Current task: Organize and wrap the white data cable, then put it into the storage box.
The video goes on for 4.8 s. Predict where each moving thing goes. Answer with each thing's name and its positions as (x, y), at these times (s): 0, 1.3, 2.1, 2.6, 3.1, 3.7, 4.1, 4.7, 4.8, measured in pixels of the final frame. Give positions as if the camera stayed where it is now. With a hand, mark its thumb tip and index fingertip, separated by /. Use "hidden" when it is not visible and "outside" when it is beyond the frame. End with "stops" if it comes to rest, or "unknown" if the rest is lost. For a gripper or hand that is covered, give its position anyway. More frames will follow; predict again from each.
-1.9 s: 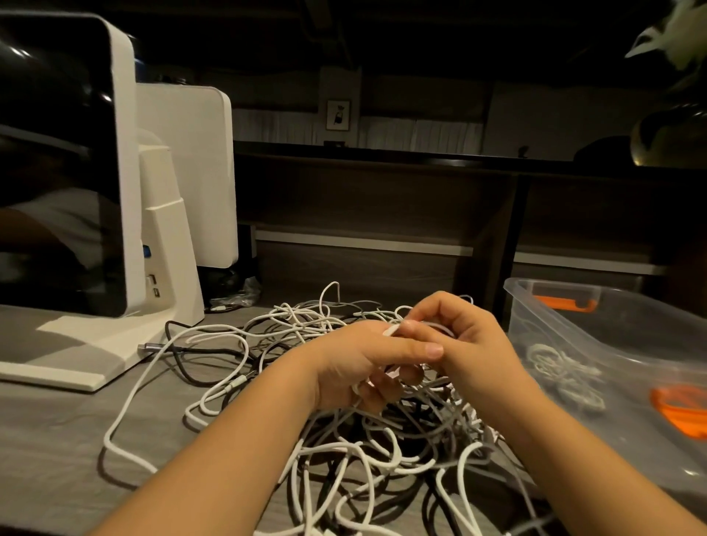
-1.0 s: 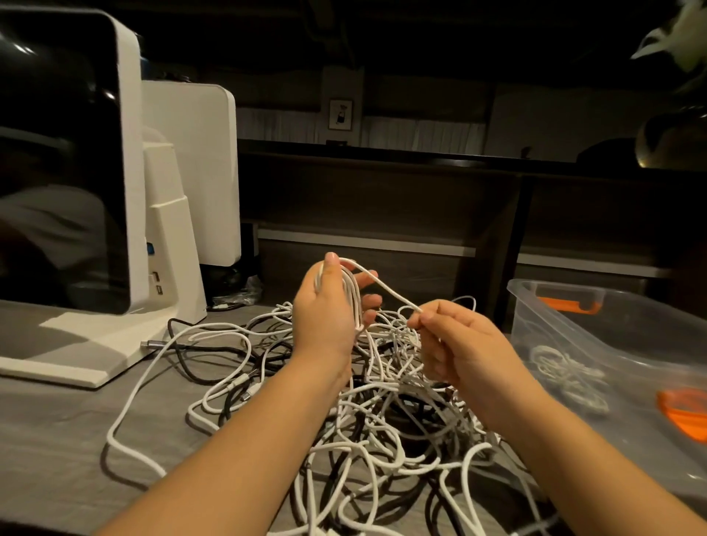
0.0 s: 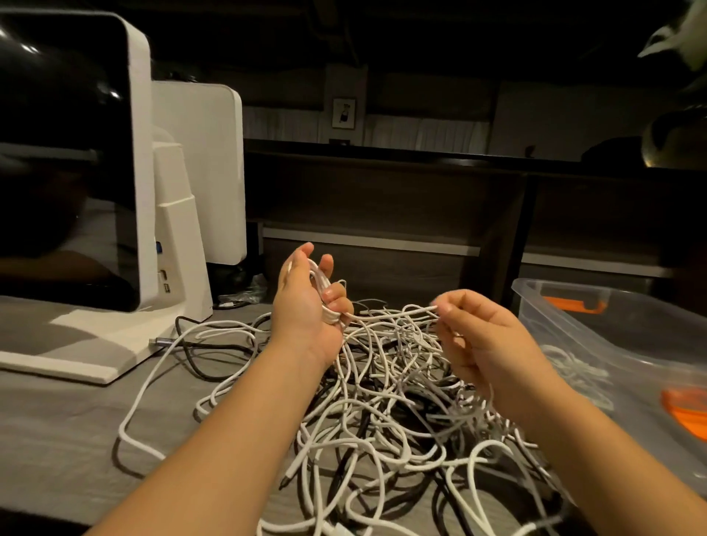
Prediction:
white data cable: (324, 292) (410, 367) (413, 365) (409, 365) (424, 344) (395, 304) (365, 295) (437, 356) (440, 361)
left hand: (300, 251)/(317, 246) (445, 316)/(448, 347) (447, 318)/(456, 350) (449, 355)/(453, 369) (447, 350)/(446, 376) (415, 303)/(411, 318) (382, 287)/(386, 297) (456, 358)/(447, 375) (445, 360)/(441, 381)
right hand: (436, 309)/(432, 319) (417, 322)/(399, 346) (418, 323)/(410, 356) (420, 344)/(421, 352) (439, 331)/(434, 337) (411, 337)/(418, 366) (386, 369)/(409, 397) (424, 320)/(434, 325) (423, 320)/(427, 328)

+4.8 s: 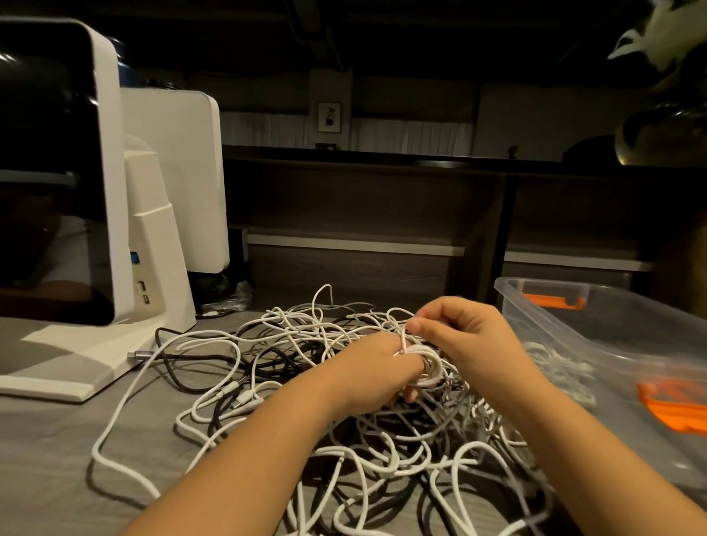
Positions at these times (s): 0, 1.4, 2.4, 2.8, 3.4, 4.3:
white data cable: (423, 364) (395, 347) (389, 309) (394, 313) (407, 326) (415, 332)
left hand: (428, 362)/(425, 383) (403, 292)/(428, 342) (385, 289)/(395, 309) (396, 296)/(401, 322) (396, 306)/(409, 328) (405, 324)/(412, 329)
right hand: (405, 322)/(409, 330) (394, 332)/(386, 336) (396, 323)/(409, 352) (396, 328)/(394, 334) (404, 316)/(402, 318) (404, 336)/(402, 333)

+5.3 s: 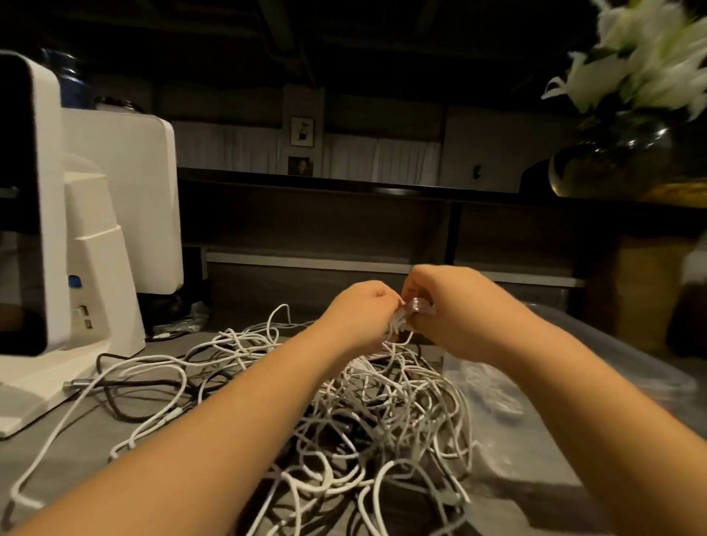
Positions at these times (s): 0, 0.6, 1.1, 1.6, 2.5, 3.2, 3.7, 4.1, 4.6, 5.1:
white data cable: (407, 314) (540, 390) stops
frayed white data cable: hidden hidden hidden (393, 379) (376, 274) (382, 281) (360, 302) (324, 301) (303, 287) (390, 291)
left hand: (391, 298)/(408, 312) (495, 269)/(493, 263) (349, 333)/(356, 327) (275, 297)/(300, 313) (264, 321)/(268, 284) (327, 322)/(345, 343) (338, 327)/(344, 339) (298, 295)/(310, 299) (246, 276)/(258, 273) (345, 355)/(360, 337)
right hand: (401, 307)/(401, 298) (492, 296)/(489, 274) (341, 341)/(340, 330) (370, 379)/(380, 380) (403, 298)/(380, 297) (406, 301)/(395, 338) (397, 308)/(380, 305) (339, 359)/(341, 338) (363, 350)/(361, 358) (389, 311)/(375, 317)

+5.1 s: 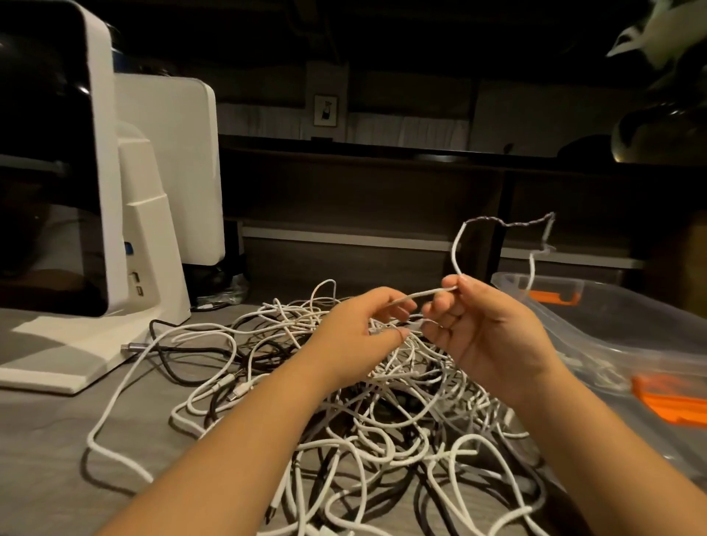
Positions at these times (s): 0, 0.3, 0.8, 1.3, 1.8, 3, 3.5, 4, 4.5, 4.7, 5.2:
frayed white data cable: (456, 260) (468, 286) (369, 316) (356, 321) (352, 344) (374, 335) (383, 376) (385, 367) (406, 331) (396, 303) (361, 312)
left hand: (401, 327)/(418, 309) (383, 277)/(387, 306) (348, 255)/(349, 276) (345, 261)/(367, 274) (317, 260)/(334, 280) (374, 294)/(387, 331) (420, 303)/(420, 362) (399, 298)/(410, 355) (426, 325)/(420, 360) (385, 286)/(403, 318) (329, 262)/(361, 269)
right hand: (456, 280)/(444, 284) (467, 272)/(462, 287) (387, 338)/(388, 367) (394, 314)/(389, 285) (369, 351)/(374, 368) (375, 337)/(380, 346) (394, 337)/(388, 339) (398, 343)/(385, 336) (413, 313)/(416, 341) (416, 313)/(422, 341) (372, 343)/(375, 363)

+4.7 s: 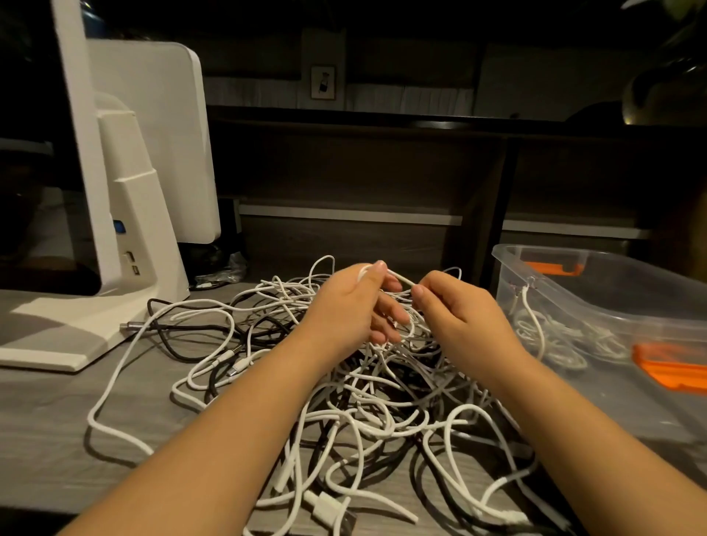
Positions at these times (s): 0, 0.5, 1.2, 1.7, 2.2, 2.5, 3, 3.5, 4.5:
frayed white data cable: (391, 276) (355, 286) (308, 284) (382, 331) (381, 313) (398, 318) (359, 284) (323, 286) (345, 335)
left hand: (380, 259)/(398, 292) (321, 235)/(354, 242) (287, 245)/(300, 239) (416, 275)/(416, 337) (426, 332)/(422, 340) (402, 285)/(408, 316) (334, 243)/(368, 256) (284, 226)/(312, 237) (350, 239)/(368, 272)
right hand: (412, 286)/(418, 314) (367, 317)/(370, 337) (367, 355)/(345, 347) (389, 313)/(396, 313) (384, 312)/(392, 329) (405, 284)/(409, 313) (392, 296)/(394, 300) (377, 313)/(379, 330) (355, 338)/(337, 343)

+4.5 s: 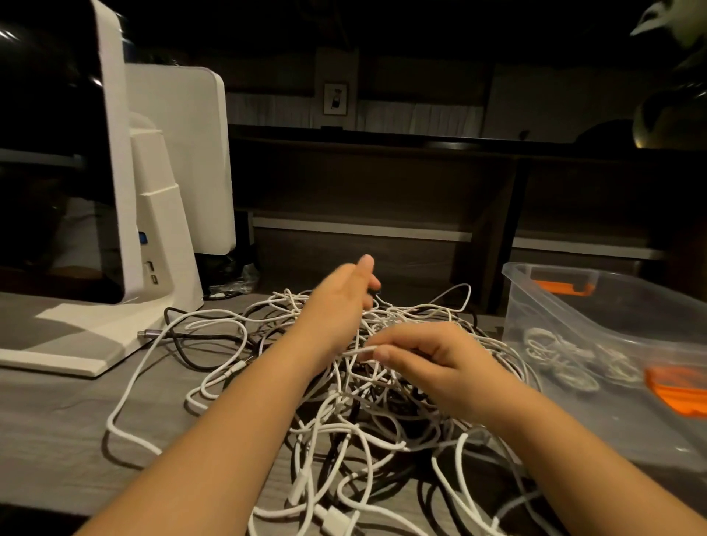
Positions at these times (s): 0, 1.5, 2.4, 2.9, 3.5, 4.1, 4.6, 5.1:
frayed white data cable: (359, 349) (386, 292) (336, 282) (327, 287) (332, 281) (385, 360) (385, 331) (384, 285)
left hand: (365, 255)/(381, 287) (378, 264)/(405, 291) (312, 245)/(338, 240) (305, 244)/(321, 248) (307, 228)/(338, 257) (423, 286)/(431, 347) (439, 357)/(426, 359) (388, 266)/(401, 300)
right hand: (370, 352)/(352, 357) (429, 287)/(423, 304) (404, 310)/(414, 331) (380, 332)/(398, 363) (368, 378)/(358, 383) (397, 323)/(391, 333) (395, 320)/(412, 312) (406, 306)/(409, 329)

